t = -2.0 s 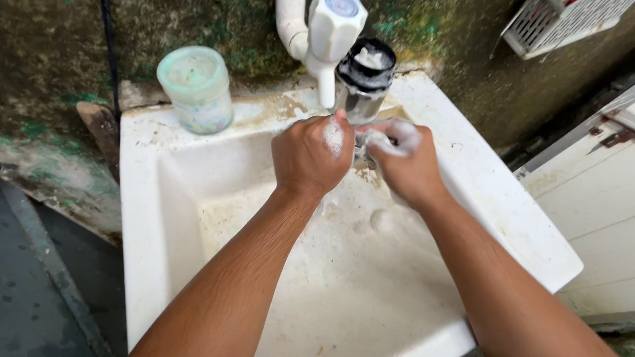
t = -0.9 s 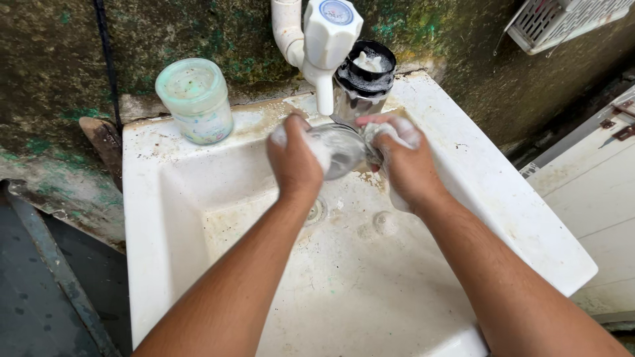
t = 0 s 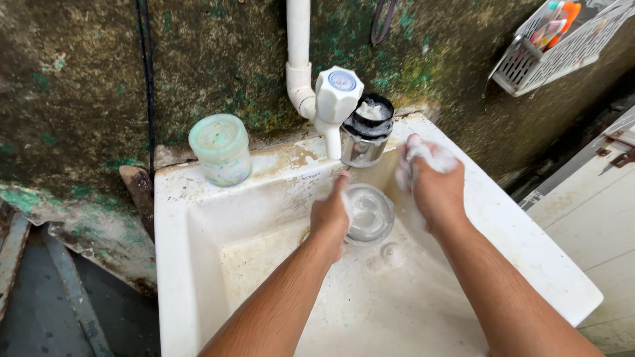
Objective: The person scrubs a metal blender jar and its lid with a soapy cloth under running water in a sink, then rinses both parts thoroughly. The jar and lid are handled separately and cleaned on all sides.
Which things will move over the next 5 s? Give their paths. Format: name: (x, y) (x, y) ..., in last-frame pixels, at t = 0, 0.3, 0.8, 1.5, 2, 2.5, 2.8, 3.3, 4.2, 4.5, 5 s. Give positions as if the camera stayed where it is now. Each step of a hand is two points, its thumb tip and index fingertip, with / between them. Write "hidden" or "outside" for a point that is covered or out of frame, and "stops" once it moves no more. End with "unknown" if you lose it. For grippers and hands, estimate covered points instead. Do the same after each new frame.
round clear blender lid: (364, 213) (388, 227) (367, 209) (351, 187) (345, 190) (345, 200) (318, 211) (333, 197) (339, 191) (344, 190) (335, 182)
soapy grey cloth: (409, 167) (396, 190) (384, 183) (382, 194) (372, 216) (372, 210) (349, 219) (362, 216) (362, 220) (370, 208) (366, 207)
left hand: (343, 176)/(339, 207) (379, 184)/(381, 208) (359, 191)/(370, 194) (333, 171)/(334, 172) (345, 172)/(340, 191) (330, 175)/(339, 185) (304, 186)/(316, 190) (324, 178)/(328, 185) (328, 176)/(333, 185) (333, 176)/(326, 184) (320, 174)/(324, 167)
right hand: (411, 143)/(401, 153) (414, 153)/(399, 149) (382, 190)/(367, 169) (373, 201)/(379, 201) (359, 226)/(362, 221) (372, 213)/(378, 206) (344, 226)/(352, 217) (349, 216)/(358, 212) (356, 218)/(364, 212) (361, 205)/(367, 199) (359, 205)/(372, 194)

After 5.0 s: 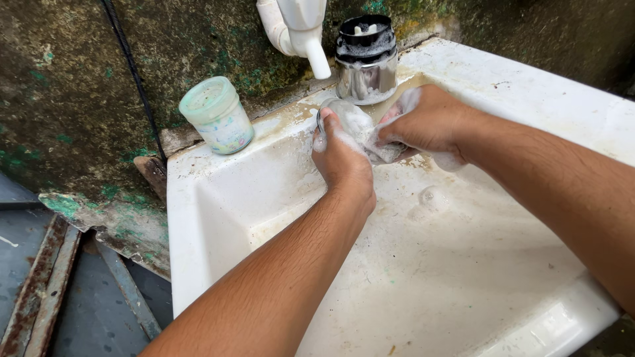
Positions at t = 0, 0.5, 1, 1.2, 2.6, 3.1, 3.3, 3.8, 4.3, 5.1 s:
round clear blender lid: (346, 124) (337, 118) (340, 109) (340, 111) (347, 97) (346, 107) (345, 119) (320, 140) (339, 111) (368, 157)
soapy grey cloth: (388, 143) (379, 139) (387, 134) (385, 132) (397, 141) (389, 148) (398, 151) (370, 159) (376, 146) (401, 109)
left hand: (324, 113)/(333, 114) (316, 106)/(330, 109) (323, 103)/(334, 107) (327, 103)/(337, 108) (317, 96)/(335, 96) (321, 111)/(336, 114) (322, 124)/(332, 116) (278, 136)/(310, 145) (298, 118)/(336, 126) (340, 116)/(355, 146)
right hand: (378, 140)/(393, 128) (371, 147)/(378, 139) (376, 139)/(381, 132) (376, 134)/(382, 129) (385, 132)/(392, 127) (374, 136)/(376, 141) (384, 130)/(381, 134) (357, 151)/(366, 151) (369, 125)/(375, 127) (386, 116)/(382, 106)

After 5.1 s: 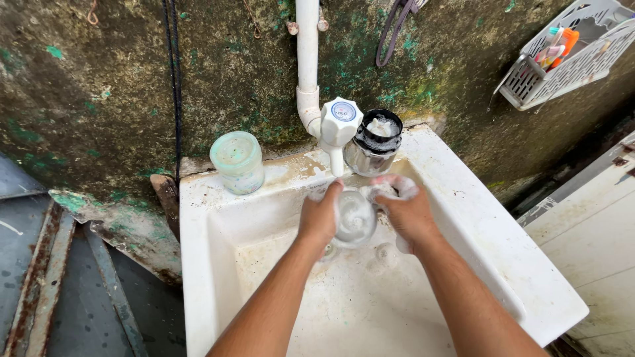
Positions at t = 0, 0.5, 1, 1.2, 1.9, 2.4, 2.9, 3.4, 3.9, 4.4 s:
round clear blender lid: (351, 217) (346, 206) (335, 205) (334, 203) (346, 217) (338, 207) (341, 203) (351, 218) stops
soapy grey cloth: (385, 191) (382, 189) (356, 207) (364, 208) (359, 200) (359, 198) (373, 198) (369, 188) (372, 187) (376, 188)
left hand: (339, 182)/(344, 202) (325, 178)/(333, 196) (317, 174)/(323, 181) (318, 173)/(332, 183) (329, 185)/(346, 198) (321, 182)/(337, 189) (315, 176)/(323, 180) (330, 179)/(339, 193) (324, 181)/(334, 190) (320, 186)/(329, 193)
right hand: (372, 194)/(372, 183) (373, 190)/(376, 177) (345, 214)/(346, 194) (357, 222)/(355, 202) (355, 211)/(352, 193) (357, 206)/(354, 187) (377, 189)/(363, 182) (374, 188)/(360, 179) (377, 186)/(363, 175) (381, 186)/(367, 180)

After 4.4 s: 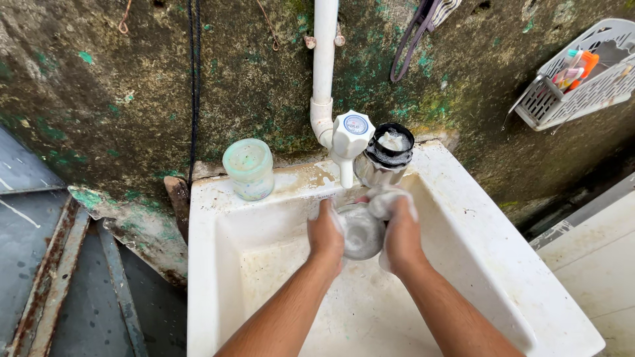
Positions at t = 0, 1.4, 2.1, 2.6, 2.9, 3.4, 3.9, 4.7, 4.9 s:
round clear blender lid: (358, 231) (357, 227) (359, 232) (361, 231) (365, 237) (368, 237) (378, 237) (369, 236) (361, 233)
left hand: (328, 198)/(336, 205) (328, 192)/(341, 202) (336, 193)/(345, 203) (330, 194)/(340, 203) (350, 200)/(352, 221) (349, 200)/(357, 223) (370, 205)/(364, 219) (358, 203)/(354, 210) (328, 196)/(341, 205)
right hand: (389, 202)/(376, 195) (390, 195)/(379, 196) (386, 199)/(375, 200) (390, 196)/(379, 202) (396, 194)/(381, 197) (379, 203)/(373, 209) (386, 197)/(382, 196) (373, 201)/(365, 202) (394, 196)/(379, 193)

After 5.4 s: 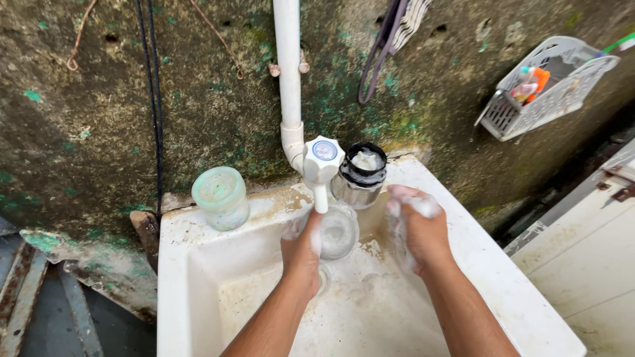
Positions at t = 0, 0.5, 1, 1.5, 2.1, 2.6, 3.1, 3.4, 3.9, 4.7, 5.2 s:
round clear blender lid: (333, 231) (336, 234) (341, 229) (336, 227) (354, 237) (342, 234) (351, 239) (349, 239) (351, 239) (425, 189) (440, 199)
soapy grey cloth: (399, 224) (444, 208) (433, 191) (425, 199) (391, 229) (375, 229) (378, 219) (377, 220) (377, 220) hidden hidden
left hand: (322, 207)/(321, 207) (322, 210)/(324, 216) (341, 224)/(339, 209) (335, 220)/(336, 209) (344, 209)/(348, 213) (326, 205)/(333, 211) (334, 208)/(343, 213) (332, 208)/(339, 217) (333, 208)/(340, 215) (290, 192)/(312, 197) (323, 200)/(335, 200)
right hand: (395, 194)/(389, 188) (465, 196)/(454, 187) (416, 190)/(442, 164) (430, 213)/(426, 187) (388, 210)/(371, 210) (368, 227)/(363, 217) (367, 222)/(364, 216) (365, 228)/(360, 215) (363, 218)/(361, 222) (459, 168)/(456, 178) (470, 179)/(479, 178)

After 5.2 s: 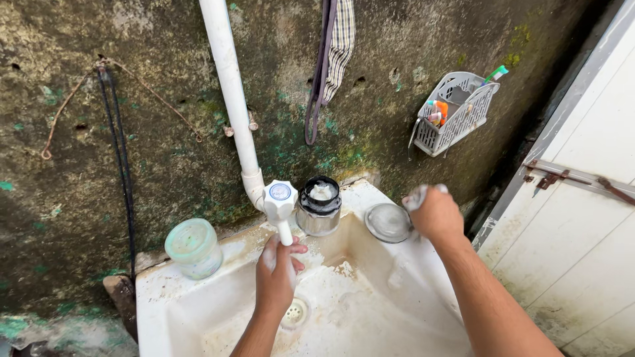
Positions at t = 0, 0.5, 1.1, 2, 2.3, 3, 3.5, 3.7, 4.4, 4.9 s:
steel blender jar with black base: (319, 205) (314, 211) (325, 233) (302, 300) (301, 303) (301, 300) (304, 292) (314, 283) (319, 269) (322, 272)
soapy grey cloth: hidden hidden (361, 236) hidden hidden hidden (335, 298) (340, 302) (322, 260) (325, 272)
left hand: (285, 240)/(297, 239) (298, 247)/(300, 240) (307, 258)/(301, 245) (283, 299)/(288, 303) (282, 302)/(289, 307) (286, 298)/(292, 305) (290, 294)/(298, 303) (302, 265)/(293, 300) (299, 258)/(324, 263) (300, 252)/(322, 263)
right hand: (408, 202)/(416, 199) (321, 220)/(326, 198) (363, 213)/(353, 221) (258, 223)/(296, 204) (268, 228)/(288, 198) (257, 218)/(299, 207) (322, 294)/(346, 290) (334, 284)/(347, 282) (330, 272)/(327, 257) (351, 292)/(350, 284)

